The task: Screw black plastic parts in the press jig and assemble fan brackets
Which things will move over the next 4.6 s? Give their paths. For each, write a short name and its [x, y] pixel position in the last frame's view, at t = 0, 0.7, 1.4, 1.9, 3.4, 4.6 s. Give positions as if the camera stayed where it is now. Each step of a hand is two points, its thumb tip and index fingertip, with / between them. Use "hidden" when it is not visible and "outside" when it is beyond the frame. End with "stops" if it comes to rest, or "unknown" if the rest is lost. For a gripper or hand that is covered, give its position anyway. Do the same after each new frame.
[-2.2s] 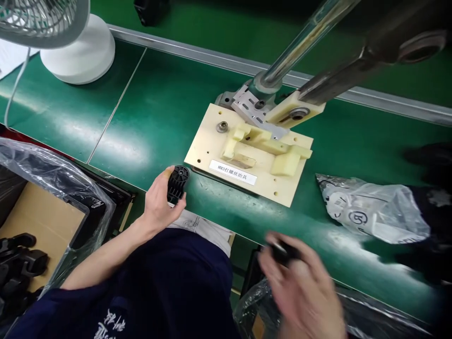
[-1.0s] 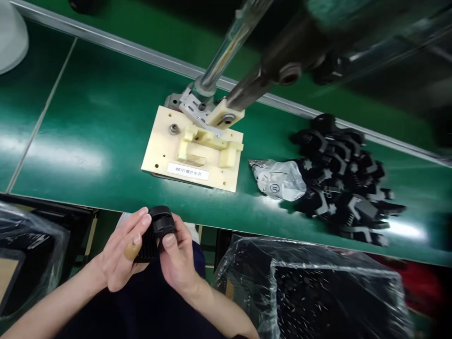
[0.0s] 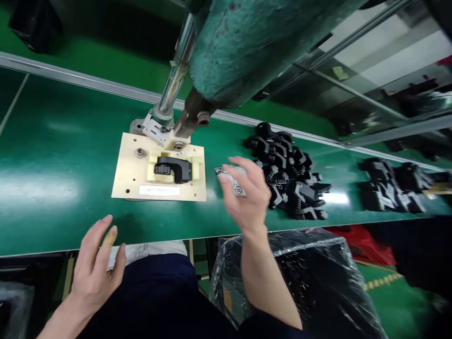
small metal washer: hidden hidden hidden hidden [262, 181] [148, 218]
left hand: [123, 241]/[119, 227] [130, 229]/[126, 212] [131, 230]/[126, 212] [131, 230]/[126, 212] [130, 232]/[133, 219] [150, 218]/[142, 208]
right hand: [222, 176]/[219, 167] [250, 179]/[245, 178] [257, 181]/[254, 178] [262, 182]/[254, 180] [267, 182]/[255, 178] [155, 221]/[149, 212]

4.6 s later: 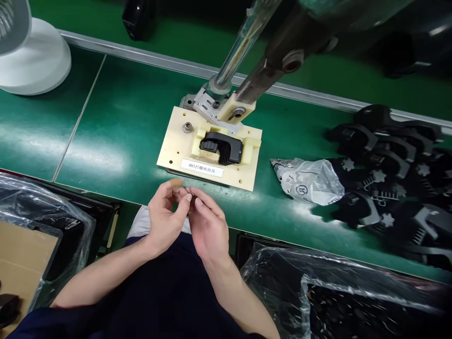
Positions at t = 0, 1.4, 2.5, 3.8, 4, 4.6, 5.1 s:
small metal washer: [189, 193] hidden [185, 211] [192, 191] [191, 192] [192, 202] [201, 201]
left hand: [192, 193]/[185, 182] [162, 192]/[147, 174] [187, 207]/[175, 182] [189, 192]/[178, 175] [191, 186]/[178, 173] [188, 198]/[186, 184] [189, 202]/[189, 181]
right hand: [196, 197]/[191, 188] [205, 227]/[196, 227] [188, 212]/[184, 210] [196, 191]/[192, 193] [195, 194]/[193, 194] [194, 200]/[188, 197] [202, 200]/[202, 203]

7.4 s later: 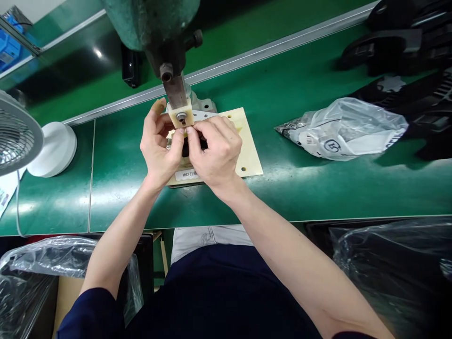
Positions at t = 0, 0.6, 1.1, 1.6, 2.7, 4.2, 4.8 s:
left hand: [191, 123]/[164, 96] [183, 123]/[163, 103] [184, 123]/[165, 104] [184, 129]/[162, 95] [186, 124]/[162, 87] [189, 122]/[158, 80] [183, 123]/[159, 82]
right hand: [191, 125]/[186, 133] [187, 127]/[184, 137] [183, 127]/[181, 135] [184, 124]/[181, 132] [185, 121]/[185, 128] [186, 123]/[185, 129] [208, 130]/[203, 133]

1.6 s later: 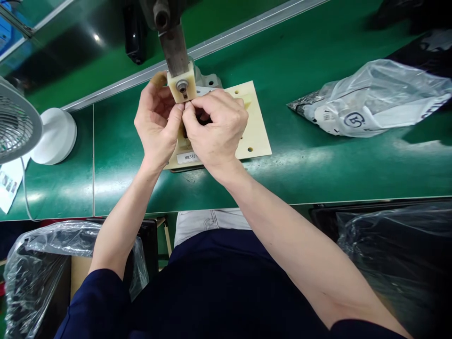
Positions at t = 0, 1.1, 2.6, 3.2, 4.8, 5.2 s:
left hand: [187, 103]/[162, 66] [189, 99]/[161, 54] [192, 95]/[155, 44] [185, 98]/[158, 48] [176, 124]/[160, 86] [140, 162]/[127, 138]
right hand: [186, 100]/[184, 111] [188, 96]/[188, 106] [189, 97]/[188, 107] [213, 103]/[208, 109] unknown

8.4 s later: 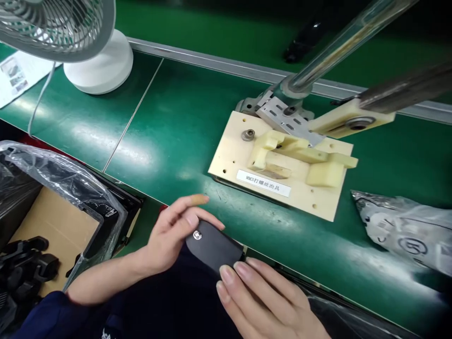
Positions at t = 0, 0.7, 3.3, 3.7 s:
black plastic clamp bracket: [214, 248] [282, 244] hidden hidden
long black plastic housing: hidden hidden outside [422, 280]
left hand: [195, 208]/[207, 194] [205, 217]/[209, 200] [175, 183]/[173, 170] [187, 201]/[192, 186]
right hand: [224, 283]/[219, 291] [341, 256]/[285, 228] outside outside

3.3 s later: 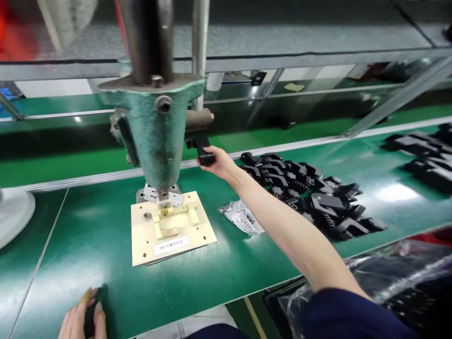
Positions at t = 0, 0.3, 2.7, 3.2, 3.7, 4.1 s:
long black plastic housing: [203, 151] [232, 249] [163, 268] stops
left hand: [99, 300]/[92, 286] [110, 314]/[106, 292] unknown
right hand: [202, 147]/[202, 153] [239, 269]/[232, 235] unknown

